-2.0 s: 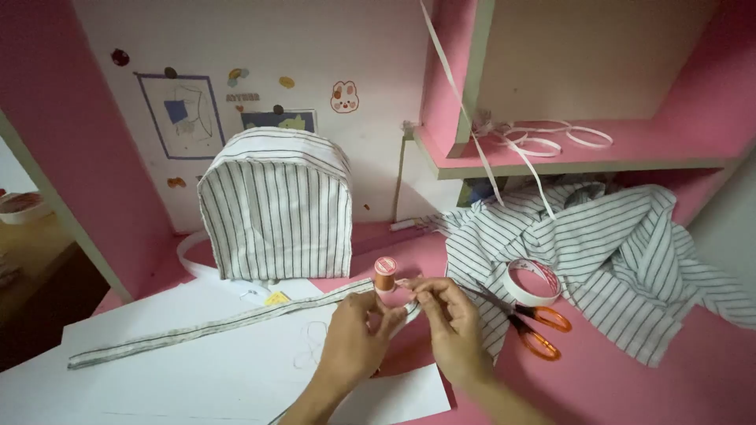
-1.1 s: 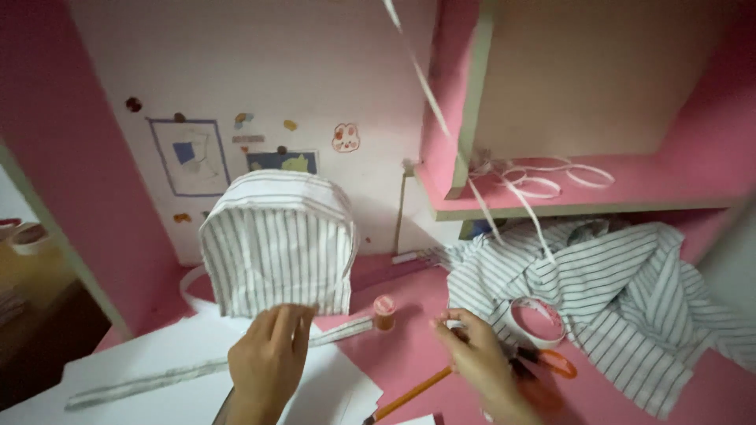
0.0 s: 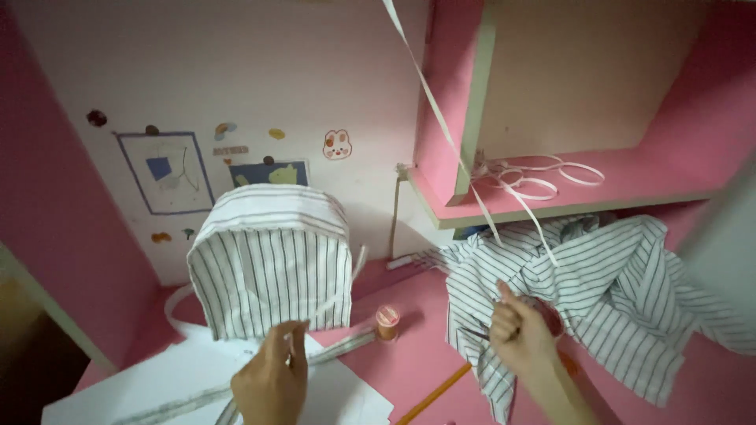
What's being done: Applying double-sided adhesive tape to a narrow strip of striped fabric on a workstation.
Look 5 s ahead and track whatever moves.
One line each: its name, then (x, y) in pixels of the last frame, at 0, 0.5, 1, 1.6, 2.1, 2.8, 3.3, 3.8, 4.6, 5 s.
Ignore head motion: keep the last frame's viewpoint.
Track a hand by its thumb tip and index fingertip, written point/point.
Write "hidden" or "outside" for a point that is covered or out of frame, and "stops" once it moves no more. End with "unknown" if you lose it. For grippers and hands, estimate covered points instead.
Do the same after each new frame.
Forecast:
narrow striped fabric strip: (317, 313) (194, 299) (212, 302) (417, 347) (362, 360) (376, 386) (377, 388) (376, 389) (376, 385) (411, 376)
sewing needle with thread: hidden hidden hidden (416, 353) (453, 299) (419, 379) (421, 378) (418, 376) (409, 370) (413, 377)
left hand: (305, 329)/(298, 329) (176, 318)/(175, 311) (216, 322)/(218, 313) (397, 365)/(402, 357) (382, 355)/(383, 362) (404, 387)/(401, 378) (408, 389)/(405, 381) (400, 391)/(401, 385) (396, 375)/(398, 374) (406, 382)/(407, 387)
right hand: (510, 295)/(496, 281) (539, 286)/(525, 275) (555, 301)/(551, 298) (421, 358)/(417, 363) (468, 332)/(453, 301) (422, 386)/(429, 394) (420, 390)/(432, 398) (419, 388)/(423, 392) (419, 372)/(415, 369) (419, 374)/(420, 391)

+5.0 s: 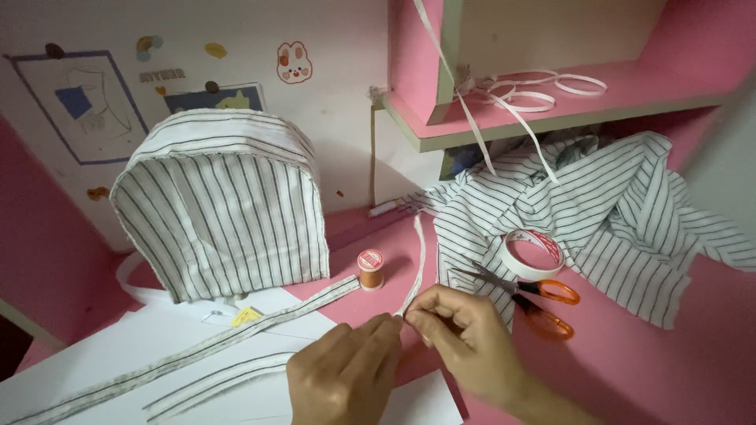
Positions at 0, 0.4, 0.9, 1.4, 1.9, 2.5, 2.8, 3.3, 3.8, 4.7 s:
narrow striped fabric strip: (399, 314) (386, 300) (401, 295) (404, 288) (269, 355) (394, 332) (359, 346) (325, 351) (373, 370) (366, 397)
sewing needle with thread: (403, 316) (390, 312) (400, 304) (394, 293) (393, 304) (402, 313) (487, 226) (459, 232) (392, 302) (451, 240)
left hand: (393, 319)/(394, 324) (376, 316)/(381, 313) (361, 322)/(392, 304) (350, 341)/(389, 304) (342, 340)/(381, 318) (388, 338)/(388, 345) (352, 347)/(355, 351) (320, 359)/(323, 353) (391, 375)/(390, 380) (375, 400)/(383, 399)
right hand: (409, 313)/(411, 330) (399, 324)/(389, 318) (405, 310)/(405, 325) (399, 309)/(397, 311) (396, 313)/(395, 295) (408, 291)/(405, 308) (499, 218)/(496, 226) (458, 236)/(453, 239) (396, 311)/(392, 320) (451, 246)/(446, 251)

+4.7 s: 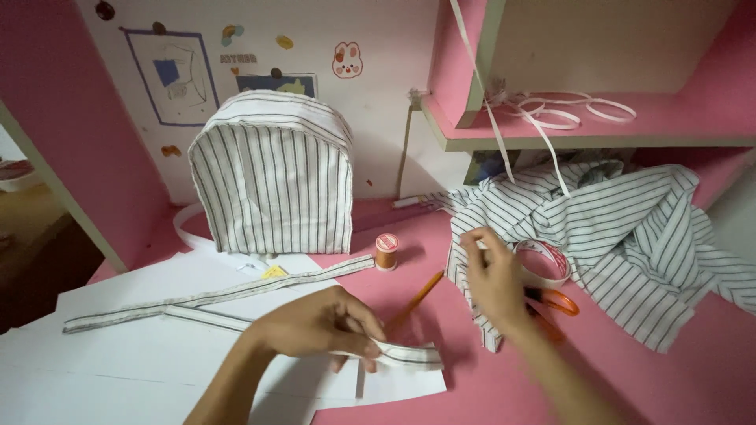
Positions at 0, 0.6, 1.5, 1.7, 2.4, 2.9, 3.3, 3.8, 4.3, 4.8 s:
narrow striped fabric strip: (369, 351) (213, 271) (348, 252) (357, 265) (374, 272) (367, 273) (363, 277) (365, 283) (395, 291) (392, 285)
sewing needle with thread: (465, 236) (517, 225) (452, 244) (448, 248) (400, 281) (396, 277) (396, 278) (398, 280) (401, 288) hidden
left hand: (376, 354)/(383, 355) (198, 212)/(196, 212) (355, 260)/(357, 236) (375, 265)/(384, 248) (381, 269)/(390, 268) (382, 266)/(392, 268) (383, 268)/(393, 271) (387, 274)/(396, 277) (392, 290)/(403, 300) (395, 288)/(393, 256)
right hand: (465, 241)/(460, 246) (516, 231)/(512, 231) (451, 255)/(450, 246) (451, 253)/(447, 252) (410, 289)/(394, 282) (412, 291)/(394, 280) (414, 290)/(396, 283) (418, 293)/(399, 282) (418, 307)/(403, 301) (412, 290)/(419, 298)

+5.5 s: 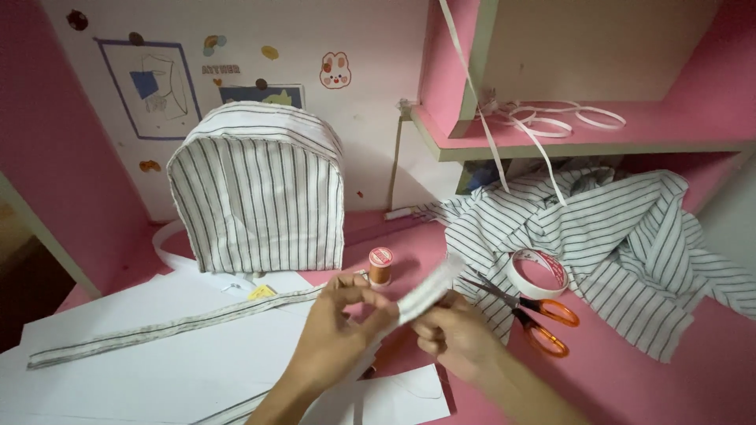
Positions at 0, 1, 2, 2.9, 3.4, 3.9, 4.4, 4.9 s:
narrow striped fabric strip: (396, 313) (382, 304) (275, 254) (380, 284) (302, 258) (271, 256) (393, 287) (341, 281)
sewing needle with thread: hidden (397, 296) (450, 261) (415, 280) (489, 246) (519, 250) (398, 292) (480, 249)
left hand: (396, 308)/(396, 320) (399, 300)/(397, 312) (280, 250)/(280, 250) (368, 286)/(370, 290) (300, 252)/(302, 259) (281, 249)/(285, 244) (375, 290)/(377, 293) (354, 275)/(356, 285)
right hand: (412, 313)/(411, 310) (401, 300)/(405, 286) (450, 273)/(450, 270) (414, 290)/(409, 288) (489, 247)/(492, 250) (516, 253)/(528, 246) (398, 303)/(396, 301) (477, 263)/(484, 255)

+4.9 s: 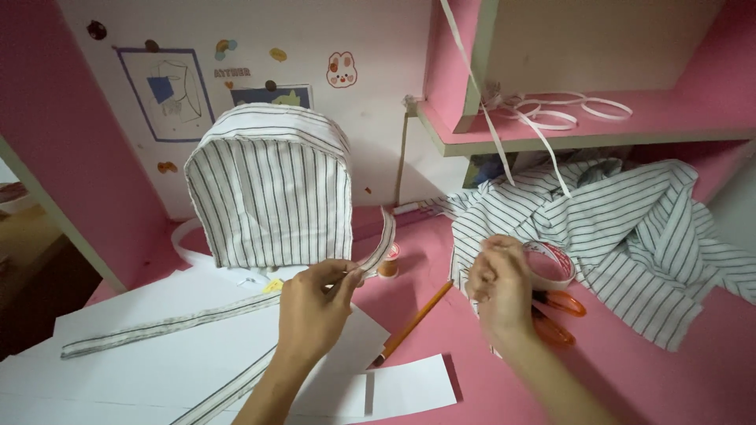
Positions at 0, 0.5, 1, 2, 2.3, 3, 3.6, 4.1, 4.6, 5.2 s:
narrow striped fabric strip: (348, 276) (358, 296) (364, 299) (368, 304) (389, 307) (397, 284) (412, 306) (330, 268) (213, 277) (390, 296)
sewing needle with thread: (484, 243) (400, 295) (397, 296) (398, 300) (404, 299) (401, 285) (419, 291) (514, 238) (532, 227) (401, 310)
left hand: (360, 271)/(362, 280) (381, 294)/(385, 287) (388, 298)/(389, 292) (389, 299)/(391, 304) (390, 308)/(400, 305) (376, 290)/(389, 286) (390, 304)/(403, 308) (327, 275)/(331, 264) (197, 229)/(194, 220) (393, 299)/(401, 294)
right hand: (481, 257)/(488, 249) (411, 301)/(402, 296) (403, 305)/(396, 299) (404, 306)/(401, 311) (406, 303)/(408, 315) (410, 291)/(395, 303) (426, 275)/(418, 288) (520, 233)/(512, 239) (524, 230)/(518, 237) (407, 309)/(399, 293)

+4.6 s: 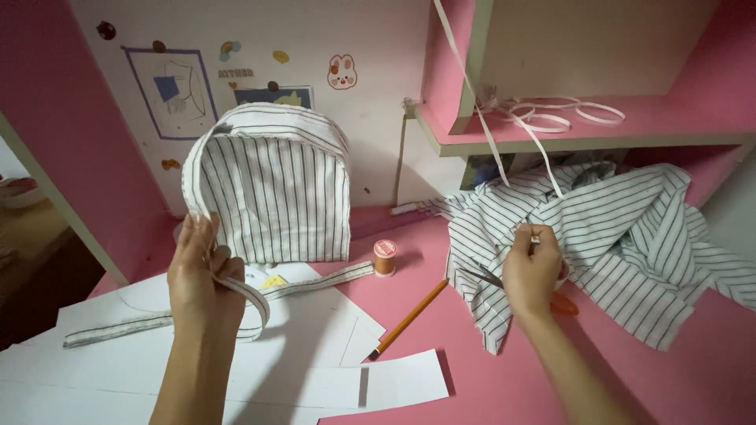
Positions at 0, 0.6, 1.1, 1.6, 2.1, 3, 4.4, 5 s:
narrow striped fabric strip: (215, 269) (387, 290) (389, 307) (310, 257) (313, 264) (350, 278) (368, 305) (390, 302)
sewing needle with thread: (527, 227) (398, 304) (464, 269) (519, 240) (538, 235) (394, 288) (396, 283) (400, 291)
left hand: (201, 222)/(198, 213) (389, 293)/(397, 288) (395, 308)/(395, 307) (318, 251)/(319, 241) (349, 261)/(338, 235) (366, 263)/(370, 291) (385, 275)/(399, 289) (389, 290)/(412, 299)
right hand: (519, 229)/(513, 236) (403, 303)/(396, 287) (429, 294)/(417, 283) (519, 240)/(519, 236) (534, 247)/(542, 236) (401, 296)/(390, 286) (404, 292)/(392, 279) (404, 298)/(393, 291)

